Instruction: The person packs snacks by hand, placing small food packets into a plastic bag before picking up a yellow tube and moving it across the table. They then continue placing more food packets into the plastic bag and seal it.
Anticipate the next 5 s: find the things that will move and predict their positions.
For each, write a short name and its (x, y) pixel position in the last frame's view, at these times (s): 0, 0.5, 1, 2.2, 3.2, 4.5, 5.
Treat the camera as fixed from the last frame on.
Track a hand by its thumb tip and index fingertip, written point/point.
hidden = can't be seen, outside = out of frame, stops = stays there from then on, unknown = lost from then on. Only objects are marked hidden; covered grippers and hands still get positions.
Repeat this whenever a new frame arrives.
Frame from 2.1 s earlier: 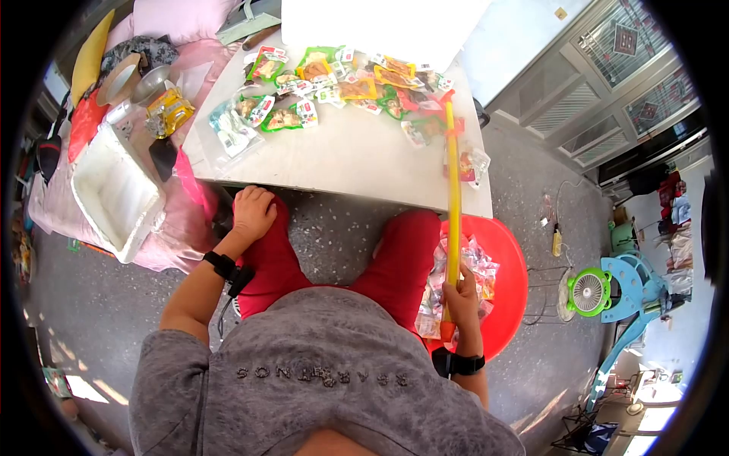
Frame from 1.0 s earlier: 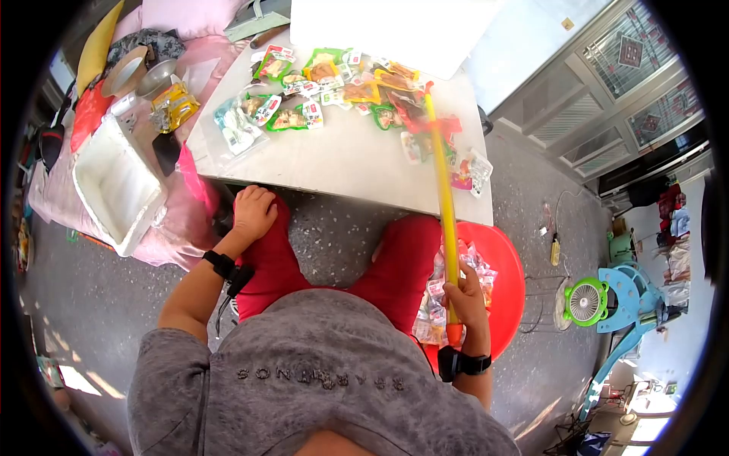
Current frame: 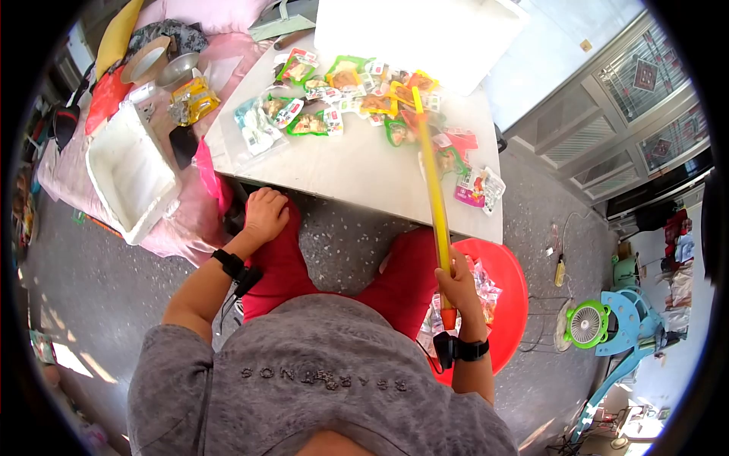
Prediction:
yellow tube with orange ends: (435, 199) (417, 158) (403, 161) (373, 167) (360, 179) (215, 90) (214, 90)
orange snack packet: (377, 105) (359, 124) stops
green snack packet: (350, 75) (350, 75) (350, 75) (307, 74) (325, 94) stops
left hand: (286, 209)/(285, 201) (287, 209)/(286, 201) (283, 209)/(282, 201) (281, 208)/(281, 200) (287, 210)/(285, 201) (218, 99)/(213, 101) (249, 146)/(243, 136)
right hand: (439, 271)/(449, 246) (423, 224)/(432, 199) (416, 221)/(422, 198) (398, 236)/(401, 211) (384, 255)/(389, 227) (366, 228)/(362, 219) (385, 215)/(383, 208)

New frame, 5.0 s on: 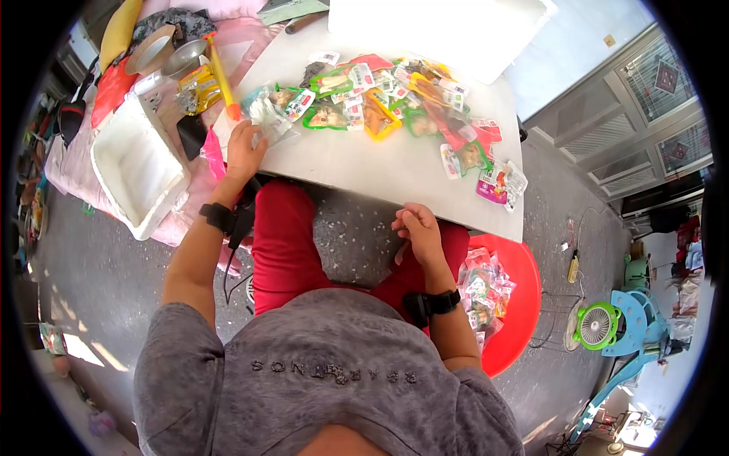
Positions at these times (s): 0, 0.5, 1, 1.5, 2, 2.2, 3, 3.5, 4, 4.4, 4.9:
clear zip bag: hidden hidden hidden (150, 170) (129, 150) (144, 116) (378, 158) (342, 165) (338, 170) (340, 172) (369, 173)
left hand: (260, 137)/(254, 126) (163, 180)/(151, 172) (156, 175)/(154, 177) (170, 168)/(166, 172) (116, 116)/(118, 123) (127, 102)/(135, 103) (329, 130)/(338, 129) (300, 148)/(294, 143) (369, 177)/(361, 179) (362, 175)/(359, 177) (369, 180)/(365, 172)
right hand: (406, 213)/(403, 205) (422, 204)/(422, 196) (419, 207)/(419, 201) (415, 208)/(416, 200) (412, 210)/(412, 203) (412, 210)/(412, 203) (411, 198)/(397, 194) (378, 185)/(378, 185) (366, 189)/(364, 185) (374, 184)/(370, 185) (453, 163)/(464, 155)

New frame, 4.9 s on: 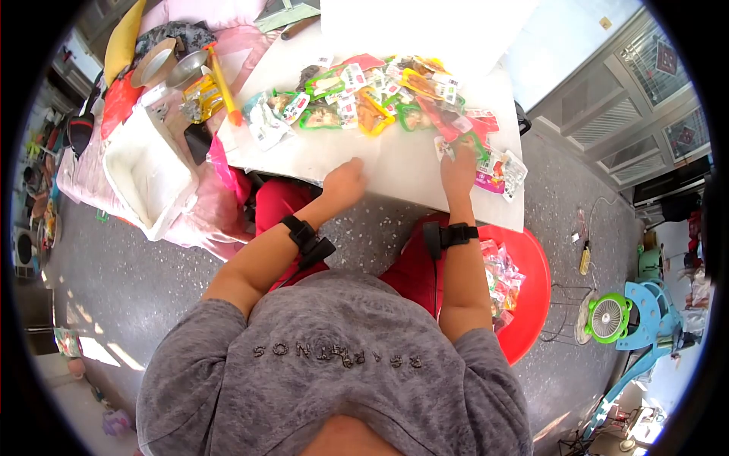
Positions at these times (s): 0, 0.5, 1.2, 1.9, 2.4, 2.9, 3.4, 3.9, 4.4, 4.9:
clear zip bag: (362, 169) (374, 170) (374, 177) (375, 172) (375, 173) (368, 166) (366, 158) (369, 155) (370, 153) (374, 158)
green snack packet: (461, 148) (458, 149) (403, 170) (411, 163) (411, 184) (381, 160) (377, 150) (381, 153) (381, 152) (389, 162)
green snack packet: (328, 115) (328, 115) (328, 115) (328, 115) (328, 115) (328, 115) (328, 115) (329, 116) (329, 106) (379, 129)
left hand: (363, 176)/(359, 168) (366, 181)/(367, 165) (372, 181)/(375, 169) (377, 183)/(377, 171) (381, 175)/(378, 174) (391, 179)/(389, 177) (394, 185)/(401, 174) (314, 126)/(319, 112) (313, 108)/(312, 106) (351, 142)/(351, 144)
right hand: (446, 155)/(457, 146) (455, 159)/(461, 156) (417, 181)/(432, 170) (428, 172)/(428, 170) (429, 184)/(428, 178) (406, 168)/(405, 169) (402, 172)/(399, 169) (418, 173)/(419, 169) (421, 173)/(422, 169) (411, 174)/(412, 165)

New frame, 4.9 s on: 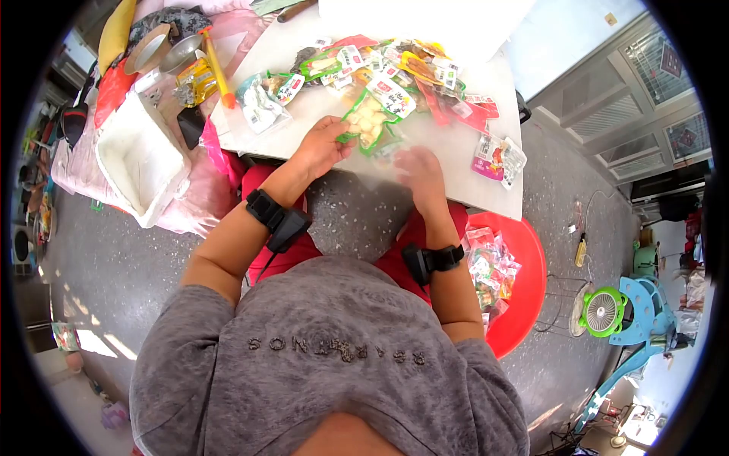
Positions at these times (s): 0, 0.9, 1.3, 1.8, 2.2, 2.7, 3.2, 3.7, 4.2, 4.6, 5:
clear zip bag: (370, 140) (364, 137) (364, 137) (367, 141) (366, 140) (363, 138) (363, 132) (390, 149) (385, 147) (370, 137) (370, 137)
green snack packet: (386, 145) (376, 129) (376, 129) (377, 131) (373, 134) (373, 126) (363, 112) (360, 113) (356, 115) (361, 118) (361, 118)
green snack packet: (376, 111) (392, 166) (406, 174) (418, 180) (403, 167) (358, 140) (350, 125) (376, 149) (370, 149) (358, 142) (358, 142)
green snack packet: (412, 101) (412, 101) (412, 101) (412, 101) (412, 101) (412, 101) (412, 101) (417, 99) (432, 119) (424, 151) (423, 172)
left hand: (347, 124)/(346, 125) (401, 160)/(410, 158) (412, 171)/(419, 164) (382, 174)/(378, 165) (392, 176)/(389, 172) (386, 175)/(390, 165) (382, 152)/(382, 144) (405, 111)/(406, 109) (410, 111)/(406, 113) (419, 166)/(415, 167) (423, 188)/(423, 179)
right hand: (409, 157)/(410, 149) (415, 199)/(418, 180) (430, 194)/(424, 186) (438, 198)/(436, 192) (420, 180)/(417, 178) (393, 160)/(387, 155) (406, 150)/(407, 145) (421, 156)/(423, 149) (431, 153)/(434, 148) (405, 179)/(425, 152) (424, 182)/(431, 170)

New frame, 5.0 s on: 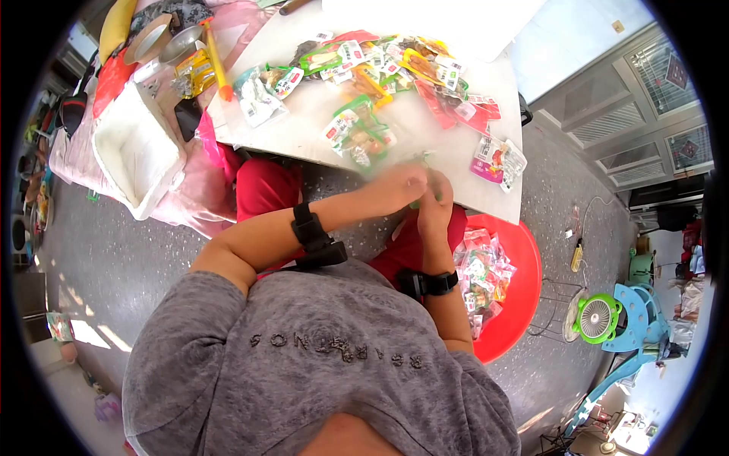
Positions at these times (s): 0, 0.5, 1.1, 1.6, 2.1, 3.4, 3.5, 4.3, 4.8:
green snack packet: (354, 141) (354, 141) (354, 141) (354, 141) (346, 132) (341, 133) (339, 133) (340, 128) hidden
green snack packet: (420, 173) (407, 182) (388, 222) (389, 224) (424, 185) (374, 126) (373, 125) stops
left hand: (420, 189)/(420, 180) (406, 169)/(414, 168) (406, 206)/(416, 185) (393, 220)/(405, 203) (391, 167)/(389, 148) (380, 161)/(384, 154) (377, 162)/(381, 156) (364, 178)/(374, 161) (353, 152)/(356, 145)
right hand: (421, 183)/(429, 170) (420, 186)/(421, 173) (411, 203)/(406, 194) (414, 217)/(405, 204) (444, 196)/(440, 184) (390, 148)/(384, 135) (388, 148)/(380, 136) (406, 143)/(409, 134) (404, 140)/(402, 132)

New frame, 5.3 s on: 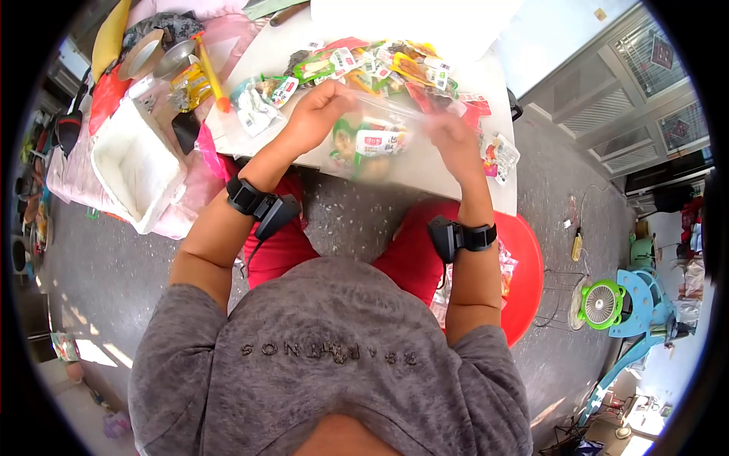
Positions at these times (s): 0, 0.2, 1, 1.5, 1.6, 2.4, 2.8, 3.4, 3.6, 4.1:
clear zip bag: (376, 137) (389, 148) (485, 237) (465, 287) (461, 290) (484, 292) (485, 274) stops
green snack packet: (370, 139) (378, 152) (474, 230) hidden hidden hidden hidden hidden hidden hidden
clear zip bag: hidden hidden hidden hidden hidden hidden hidden hidden (144, 173) (154, 161)
left hand: (348, 100)/(351, 100) (359, 118)/(362, 119) (344, 191)/(345, 190) (318, 208)/(317, 208) (319, 208)/(318, 208) (320, 207)/(320, 206) (249, 164)/(249, 160) (159, 183)/(152, 181) (154, 184)/(153, 186) (156, 156)/(157, 159)
right hand: (428, 129)/(431, 131) (435, 148)/(439, 148) (503, 243)/(500, 242) (475, 294)/(476, 296) (473, 301)/(474, 302) (503, 311)/(504, 309) (476, 230)/(477, 227) (436, 209)/(438, 204) stops

